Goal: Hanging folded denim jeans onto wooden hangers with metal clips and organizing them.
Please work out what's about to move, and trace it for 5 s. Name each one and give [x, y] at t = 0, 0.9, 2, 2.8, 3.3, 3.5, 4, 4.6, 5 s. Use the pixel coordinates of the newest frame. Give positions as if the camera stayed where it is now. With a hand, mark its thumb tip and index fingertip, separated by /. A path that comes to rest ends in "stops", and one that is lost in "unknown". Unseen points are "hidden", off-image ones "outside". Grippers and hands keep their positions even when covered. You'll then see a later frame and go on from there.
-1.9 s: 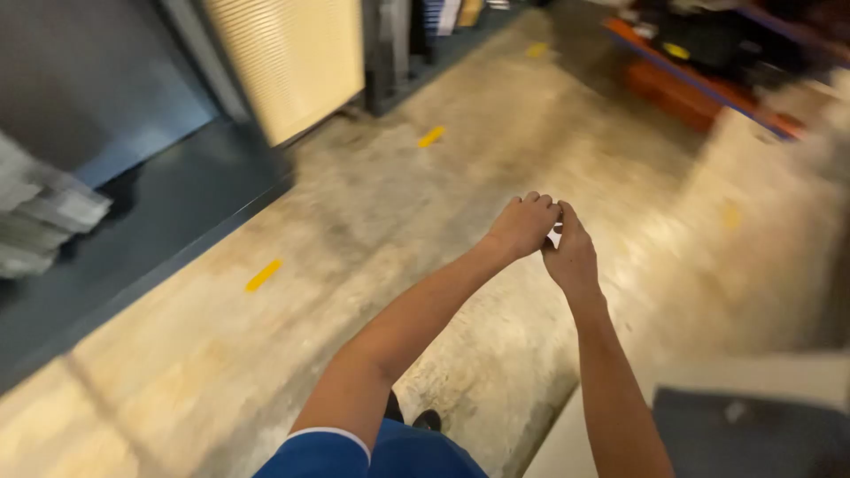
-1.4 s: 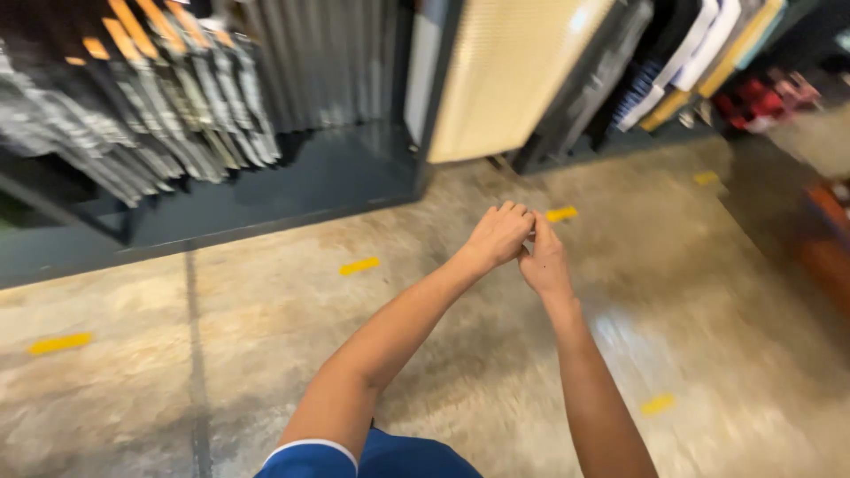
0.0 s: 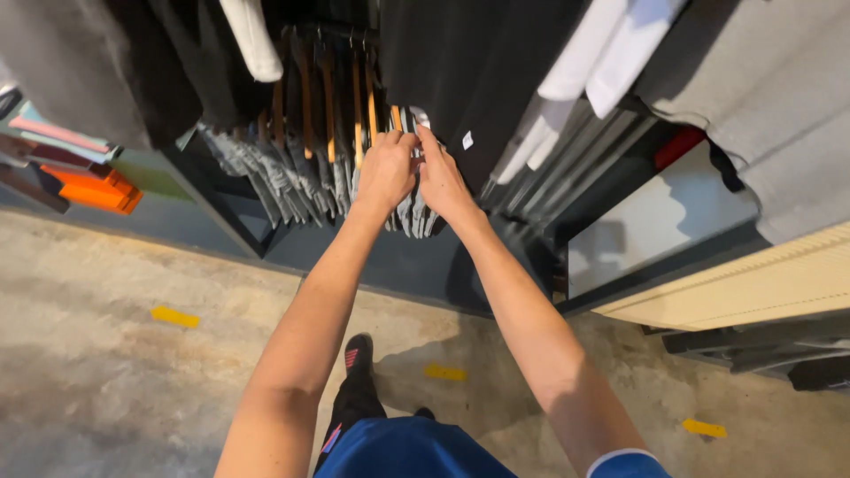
stack of folded grey-blue jeans: [405, 206] [405, 206] [452, 258] [454, 279] [544, 331] [580, 391] outside outside outside
wooden clip hanger: hidden [447, 207] [459, 224] [479, 283] [562, 332] [599, 384] outside outside outside
wooden clip hanger: hidden [471, 215] [466, 224] [486, 285] [567, 338] [603, 391] outside outside outside
wooden clip hanger: hidden [490, 208] [474, 224] [494, 286] [572, 344] [607, 398] outside outside outside
wooden clip hanger: hidden [514, 203] [481, 224] [503, 288] [578, 351] [613, 407] outside outside outside
left hand: [414, 162]/[415, 145] [483, 162]/[489, 142] [481, 224]/[472, 192] [493, 299]/[493, 266] [557, 367]/[569, 346] [583, 419]/[600, 399] outside outside outside
right hand: [425, 164]/[421, 125] [565, 119]/[589, 92] [461, 200]/[453, 204] [478, 276]/[484, 264] [554, 341]/[564, 333] [585, 388]/[596, 386] outside outside outside

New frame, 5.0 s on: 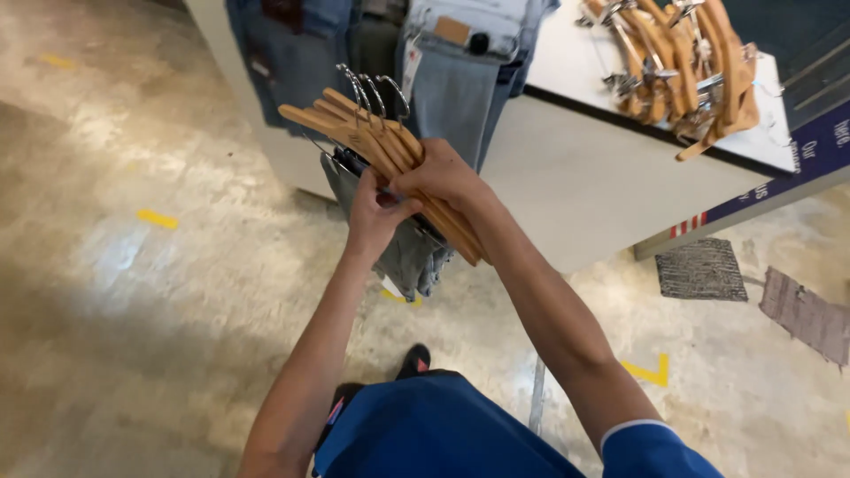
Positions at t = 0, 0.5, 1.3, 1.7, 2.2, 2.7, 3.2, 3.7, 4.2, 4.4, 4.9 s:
stack of folded grey-blue jeans: [396, 239] [475, 50] outside outside [528, 30] outside outside [553, 0] outside stops
wooden clip hanger: [369, 153] [426, 32] outside outside outside outside outside outside outside outside outside
wooden clip hanger: [379, 146] [446, 11] outside outside outside outside outside stops
wooden clip hanger: [389, 141] [448, 32] outside outside outside hidden hidden hidden hidden hidden hidden
wooden clip hanger: [400, 137] [464, 30] outside outside outside hidden hidden hidden hidden hidden hidden
left hand: [424, 202]/[398, 163] [482, 99]/[478, 70] outside outside outside outside [499, 5]/outside [501, 21]/[490, 22] outside/[498, 3] outside outside
right hand: [395, 184]/[399, 169] [476, 110]/[489, 49] outside outside outside [578, 5]/[579, 12] [574, 30]/[608, 31] [578, 22]/[607, 15] [584, 14]/[588, 29] [586, 15]/[587, 25] [585, 8]/[590, 7]

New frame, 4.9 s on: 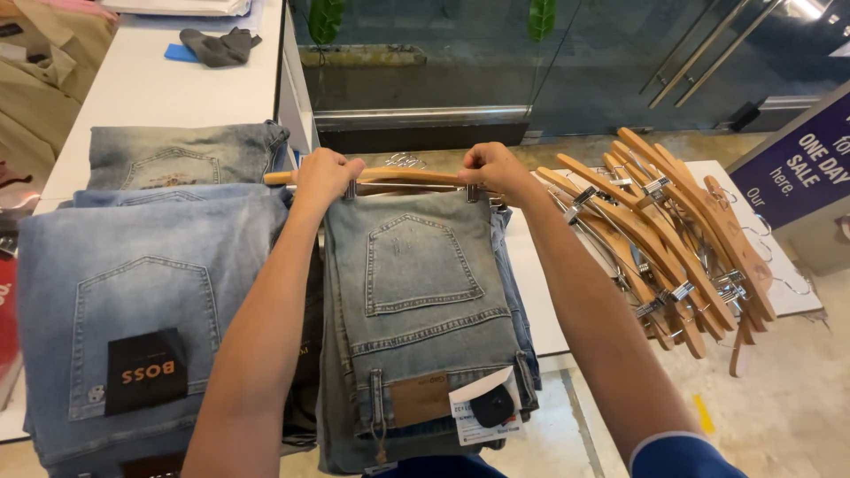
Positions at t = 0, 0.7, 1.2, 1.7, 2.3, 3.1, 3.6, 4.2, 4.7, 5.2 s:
wooden clip hanger: [396, 175] [402, 169] [500, 116] [655, 183] [671, 197] [657, 235] stops
wooden clip hanger: [405, 180] [405, 180] [405, 180] [405, 180] [405, 180] [376, 178] [396, 184] [401, 193] [401, 193] [407, 198]
left hand: [360, 166]/[350, 171] [357, 183]/[354, 181] [415, 171]/[426, 167] [538, 193]/[540, 194] [528, 199]/[544, 187] [388, 182]/[386, 176] [350, 205]/[338, 201] [328, 227]/[324, 221] [345, 254]/[344, 240] [359, 231]/[342, 227]
right hand: [458, 176]/[464, 173] [469, 174]/[483, 183] [546, 185]/[550, 163] [655, 257]/[670, 242] [592, 216]/[594, 210] [436, 198]/[436, 191] [463, 178]/[452, 190] [442, 212]/[442, 205] [463, 249]/[465, 241] [459, 220]/[469, 218]

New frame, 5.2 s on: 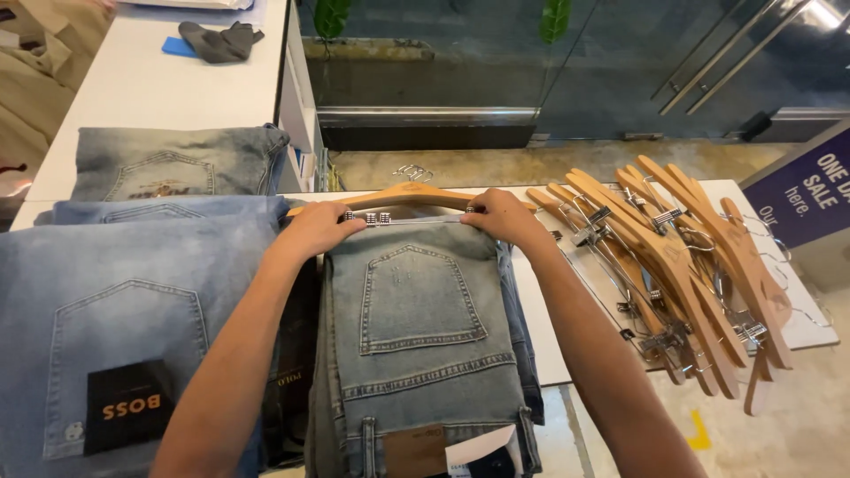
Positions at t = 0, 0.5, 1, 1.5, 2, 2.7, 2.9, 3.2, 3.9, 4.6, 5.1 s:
wooden clip hanger: [412, 194] [410, 183] [421, 162] [551, 125] [687, 241] [686, 230] stops
wooden clip hanger: hidden hidden [401, 188] [401, 188] [401, 188] [401, 188] [398, 182] [405, 185] [413, 177] [412, 171] [422, 135]
left hand: [363, 226]/[346, 221] [359, 185]/[351, 181] [353, 185]/[344, 177] [455, 155]/[448, 124] [573, 235]/[587, 217] [433, 172]/[432, 160] [372, 192]/[368, 183] [368, 207]/[358, 204] [373, 171]/[365, 172] [364, 200]/[357, 183] [368, 203]/[364, 182]
right hand: [463, 218]/[472, 217] [471, 183]/[477, 187] [455, 163]/[462, 145] [575, 164]/[595, 142] [676, 302]/[692, 286] [469, 186]/[472, 176] [445, 189]/[443, 185] [454, 209]/[460, 207] [467, 185]/[478, 168] [472, 187]/[473, 181] [478, 212]/[481, 193]

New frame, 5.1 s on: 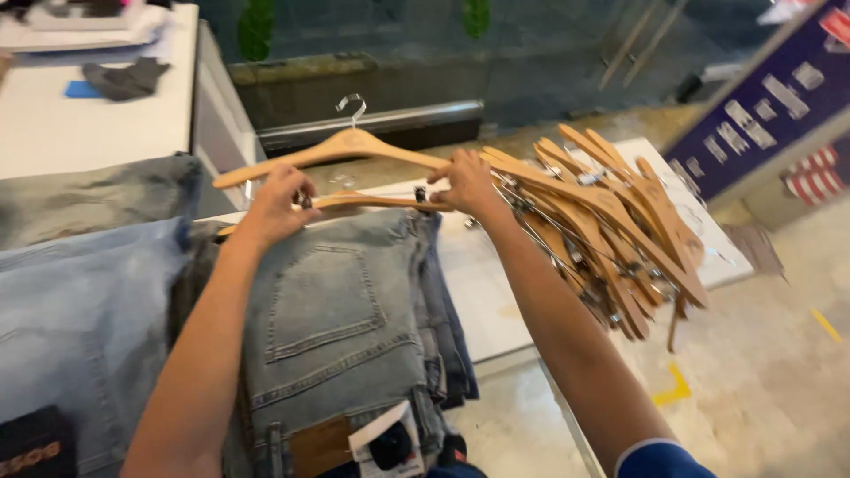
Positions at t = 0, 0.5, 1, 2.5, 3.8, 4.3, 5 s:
wooden clip hanger: [352, 142] [578, 145] [624, 194] [629, 195] [629, 195] hidden hidden
wooden clip hanger: [343, 202] [343, 202] [343, 202] [363, 203] [375, 120] [609, 161] [643, 189]
left hand: [318, 216]/[309, 196] [496, 192]/[505, 171] [551, 209]/[561, 190] [330, 231]/[322, 233] [339, 191]/[329, 177] [526, 197]/[525, 180] [473, 172]/[474, 154]
right hand: [431, 206]/[432, 187] [594, 253]/[614, 232] [623, 266]/[642, 248] [425, 220]/[422, 216] [434, 177]/[448, 153] [611, 240]/[636, 228] [518, 184]/[525, 174]

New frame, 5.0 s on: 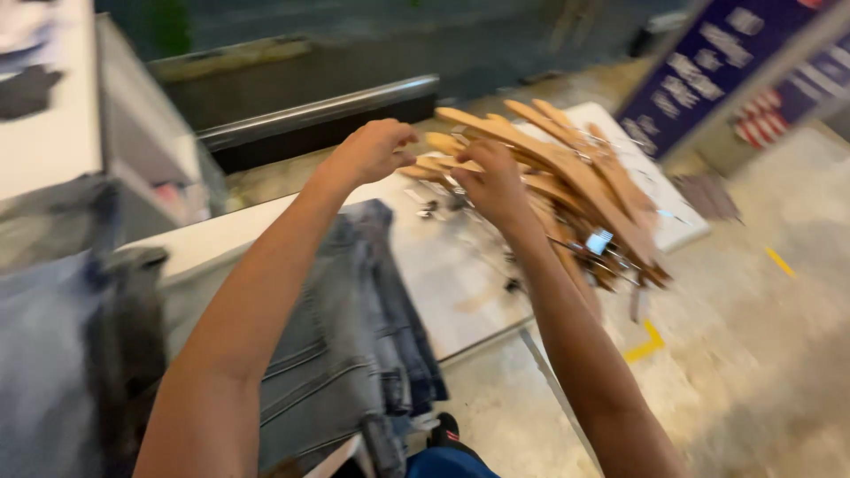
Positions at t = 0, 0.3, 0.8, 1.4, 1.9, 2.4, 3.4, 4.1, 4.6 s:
stack of folded grey-blue jeans: [279, 365] [279, 365] [279, 365] [352, 368] [347, 337] [257, 466] [257, 466] hidden hidden
left hand: [413, 160]/[413, 141] [281, 223]/[276, 216] [292, 292]/[249, 249] [288, 335]/[231, 307] [263, 289]/[212, 268] [145, 360]/[81, 330] outside outside outside
right hand: [457, 169]/[464, 158] [343, 196]/[341, 191] [390, 231]/[405, 198] [428, 271]/[443, 247] [411, 194]/[419, 187] [139, 389]/[54, 330] outside unknown

